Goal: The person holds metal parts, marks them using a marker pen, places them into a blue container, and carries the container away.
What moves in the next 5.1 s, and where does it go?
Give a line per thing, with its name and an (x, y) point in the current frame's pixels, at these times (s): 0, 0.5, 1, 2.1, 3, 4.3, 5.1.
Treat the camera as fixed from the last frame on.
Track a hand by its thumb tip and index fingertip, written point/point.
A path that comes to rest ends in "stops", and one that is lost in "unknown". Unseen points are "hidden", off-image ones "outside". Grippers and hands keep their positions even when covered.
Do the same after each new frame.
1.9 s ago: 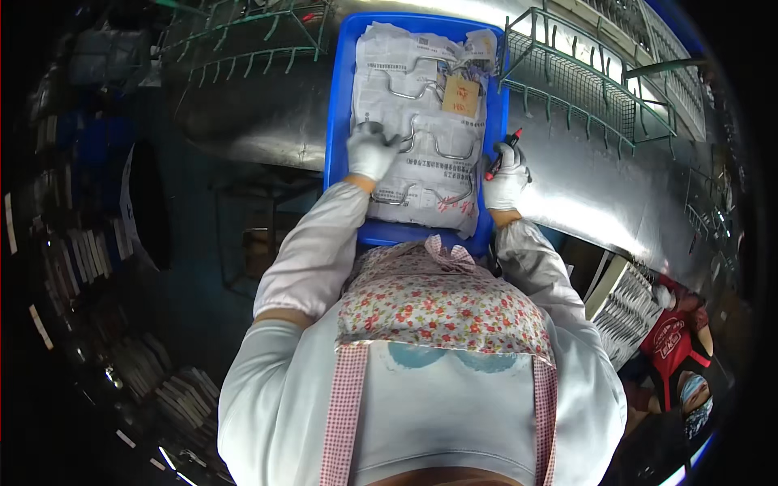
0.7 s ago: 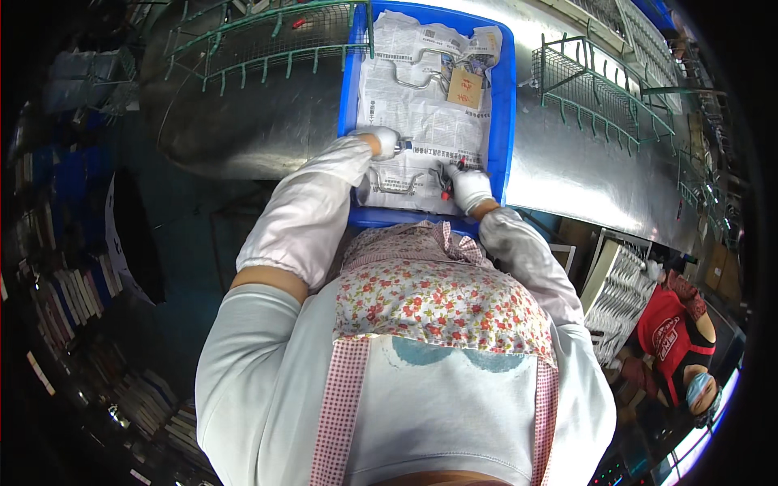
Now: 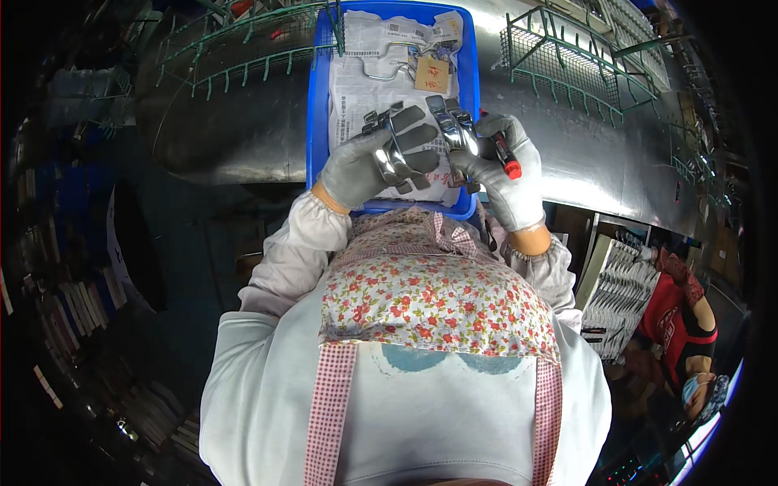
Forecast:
red and black marker pen: (503, 153) (505, 122) (468, 92) (464, 122) (444, 92) (442, 61) (470, 96)
bunch of chrome metal handles: (419, 143) (411, 132) (395, 132) (406, 125) (416, 149) (384, 142) (381, 147)
left hand: (375, 118)/(416, 116) (324, 71)/(412, 70) (369, 120)/(424, 112) (412, 175)/(429, 151) (410, 196)/(439, 165) (380, 190)/(397, 183) (373, 199)/(403, 186)
right hand: (450, 159)/(476, 134) (469, 121)/(487, 95) (425, 116)/(456, 63) (409, 170)/(432, 97) (411, 122)/(419, 81) (420, 59)/(410, 44) (443, 84)/(434, 73)

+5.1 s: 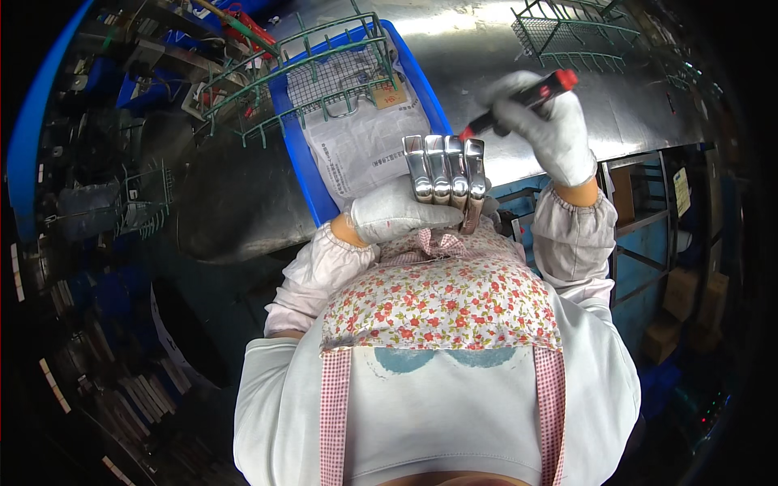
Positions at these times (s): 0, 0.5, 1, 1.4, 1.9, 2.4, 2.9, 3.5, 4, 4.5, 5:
red and black marker pen: (517, 104) (544, 99) (461, 151) (452, 148) (458, 142) (430, 142) (432, 118) (374, 152) (304, 81) (357, 121) (380, 143)
bunch of chrome metal handles: (445, 173) (433, 171) (421, 176) (414, 173) (414, 160) (365, 140) (355, 168) (388, 214) (210, 175) (233, 195) (322, 220)
left hand: (465, 216)/(479, 199) (461, 215)/(475, 191) (445, 209)/(454, 175) (434, 207)/(445, 176) (429, 201)/(447, 162) (322, 96)/(381, 95) (346, 128)/(386, 140) (393, 240)/(404, 224) (298, 204)/(257, 160) (247, 209)/(280, 176) (329, 278)/(360, 246)
right hand: (494, 100)/(482, 93) (525, 91)/(518, 79) (445, 213)/(436, 140) (437, 204)/(424, 139) (429, 194)/(430, 121) (448, 122)/(395, 120) (427, 110)/(399, 113) (370, 166)/(378, 164) (264, 80)/(267, 101) (344, 151)/(343, 111) (351, 212)/(358, 132)

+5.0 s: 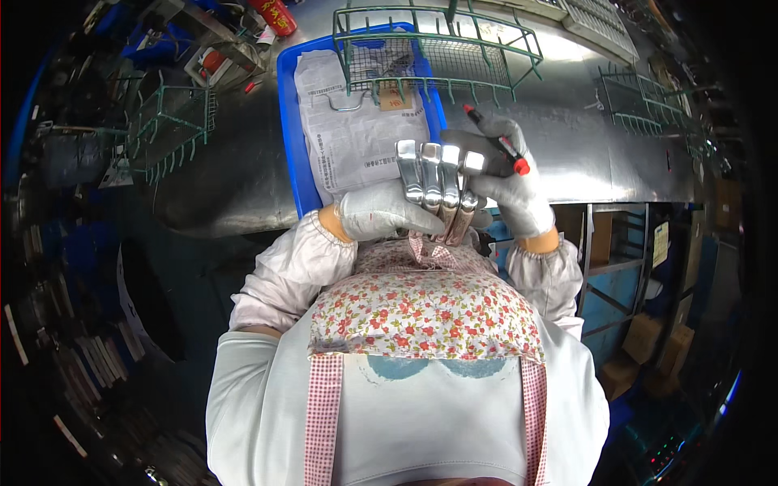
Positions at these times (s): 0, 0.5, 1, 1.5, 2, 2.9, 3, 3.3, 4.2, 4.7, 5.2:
red and black marker pen: (498, 140) (533, 130) (541, 191) (556, 153) (584, 199) (487, 219) (487, 220) (470, 212) (340, 212) (309, 223) (313, 181)
bunch of chrome metal handles: (440, 182) (461, 205) (461, 228) (444, 232) (432, 241) (425, 237) (424, 236) (410, 231) (337, 275) (307, 286) (303, 270)
left hand: (443, 229)/(467, 209) (463, 250)/(483, 223) (460, 269)/(488, 243) (451, 282)/(479, 257) (451, 297)/(477, 257) (439, 280)/(460, 258) (439, 281)/(458, 259) (426, 284)/(440, 265) (338, 309)/(374, 313) (269, 259)/(294, 232) (294, 287)/(295, 287)
right hand: (465, 182)/(479, 125) (514, 125)/(507, 114) (527, 180)/(516, 168) (553, 135)/(534, 124) (573, 178)/(568, 162) (442, 278)/(469, 194) (441, 277)/(468, 194) (429, 263)/(451, 187) (373, 212)/(336, 196) (359, 240)/(306, 200) (303, 219)/(291, 168)

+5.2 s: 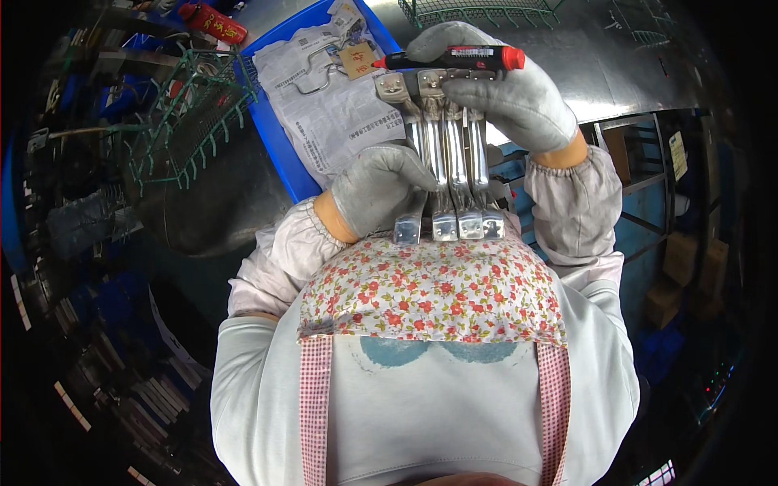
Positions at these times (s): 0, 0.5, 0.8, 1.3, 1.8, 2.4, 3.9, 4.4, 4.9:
red and black marker pen: (450, 58) (426, 40) (412, 31) (550, 95) (477, 163) (416, 131) (297, 83) (279, 102) (262, 108)
bunch of chrome metal handles: (445, 152) (422, 147) (409, 149) (386, 147) (376, 155) (362, 153) (341, 165) (314, 184) (298, 202)
left hand: (426, 185)/(432, 180) (398, 183)/(406, 177) (378, 187)/(422, 153) (361, 187)/(386, 180) (354, 196)/(373, 191) (356, 170)/(375, 163) (329, 164)/(377, 168) (305, 193)/(332, 206) (308, 199)/(335, 203)
right hand: (449, 90)/(418, 55) (459, 74)/(439, 35) (451, 45)/(398, 12) (605, 126)/(565, 57) (449, 153)/(433, 137) (410, 118)/(394, 83) (322, 99)/(289, 73) (307, 125)/(275, 91) (293, 127)/(259, 87)

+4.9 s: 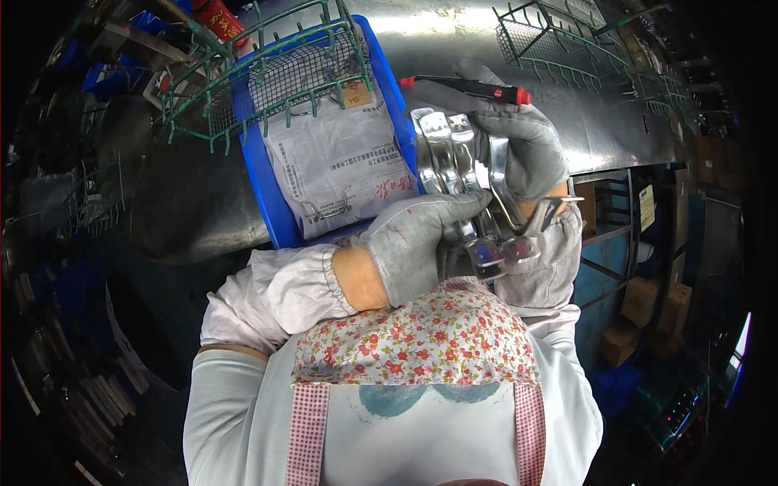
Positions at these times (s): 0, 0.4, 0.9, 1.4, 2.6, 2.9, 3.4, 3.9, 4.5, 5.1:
red and black marker pen: (468, 87) (465, 67) (579, 149) (543, 160) (420, 93) (401, 99) (487, 177) (499, 156) (473, 127) (381, 174)
bunch of chrome metal handles: (470, 188) (465, 304) (457, 304) (442, 316) (358, 331) (377, 338) (370, 335) (363, 348) (364, 316) (277, 263)
single chrome metal handle: hidden (506, 189) (473, 215) (452, 232) (393, 239) (382, 238) (328, 244) (318, 262) (319, 242) (315, 176)
left hand: (480, 188)/(498, 199) (474, 270)/(507, 241) (467, 282)/(504, 246) (451, 296)/(490, 257) (392, 310)/(419, 280) (398, 304)/(426, 278) (384, 301)/(401, 265) (377, 316)/(395, 278) (373, 291)/(381, 257) (270, 228)/(312, 206)
right hand: (505, 118)/(468, 68) (489, 102)/(456, 52) (616, 153)/(588, 114) (565, 139)/(546, 117) (433, 121)/(424, 87) (412, 111)/(412, 100) (529, 177)/(509, 128) (522, 145)/(508, 116) (462, 134)/(458, 98) (358, 187)/(353, 156)

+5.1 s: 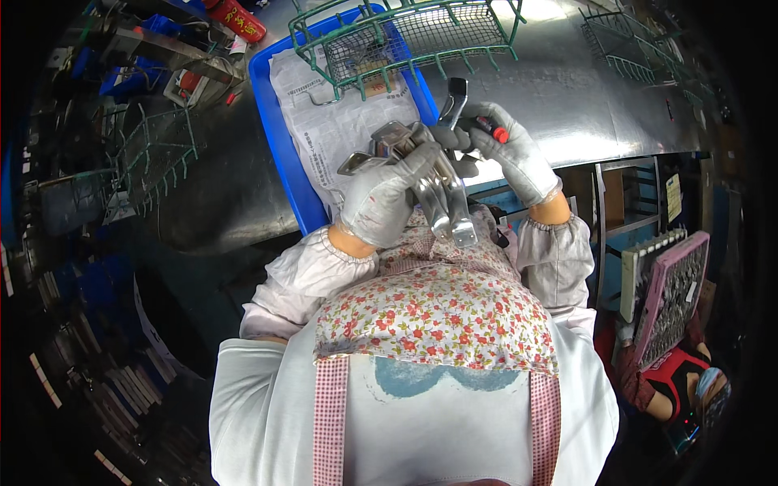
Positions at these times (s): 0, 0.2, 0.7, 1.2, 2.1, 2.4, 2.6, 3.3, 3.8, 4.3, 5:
red and black marker pen: (486, 126) (474, 151) (445, 119) (388, 66) (384, 94) (390, 93) (398, 93) (532, 164) (547, 139) (516, 163) (539, 182)
bunch of chrome metal handles: (423, 182) (404, 171) (363, 170) (389, 194) (434, 183) (445, 192) (450, 204) (425, 218) (416, 234) (463, 248) (543, 244)
single chrome metal handle: (449, 119) (433, 120) hidden hidden (350, 155) stops
left hand: (432, 147)/(448, 141) (404, 140)/(424, 135) (379, 174)/(395, 158) (408, 211)/(430, 179) (441, 210)/(484, 212) (454, 211)/(491, 223) (457, 220)/(494, 229) (428, 224)/(466, 247) (412, 264)/(441, 263) (462, 266)/(474, 274) (540, 250)/(554, 267)
right hand: (470, 134)/(462, 112) (457, 156)/(448, 137) (415, 160)/(413, 148) (377, 100)/(355, 62) (410, 101)/(364, 99) (422, 97)/(364, 95) (423, 103)/(364, 98) (567, 157)/(537, 120) (555, 120)/(537, 92) (472, 209)/(469, 153) (563, 212)/(539, 167)

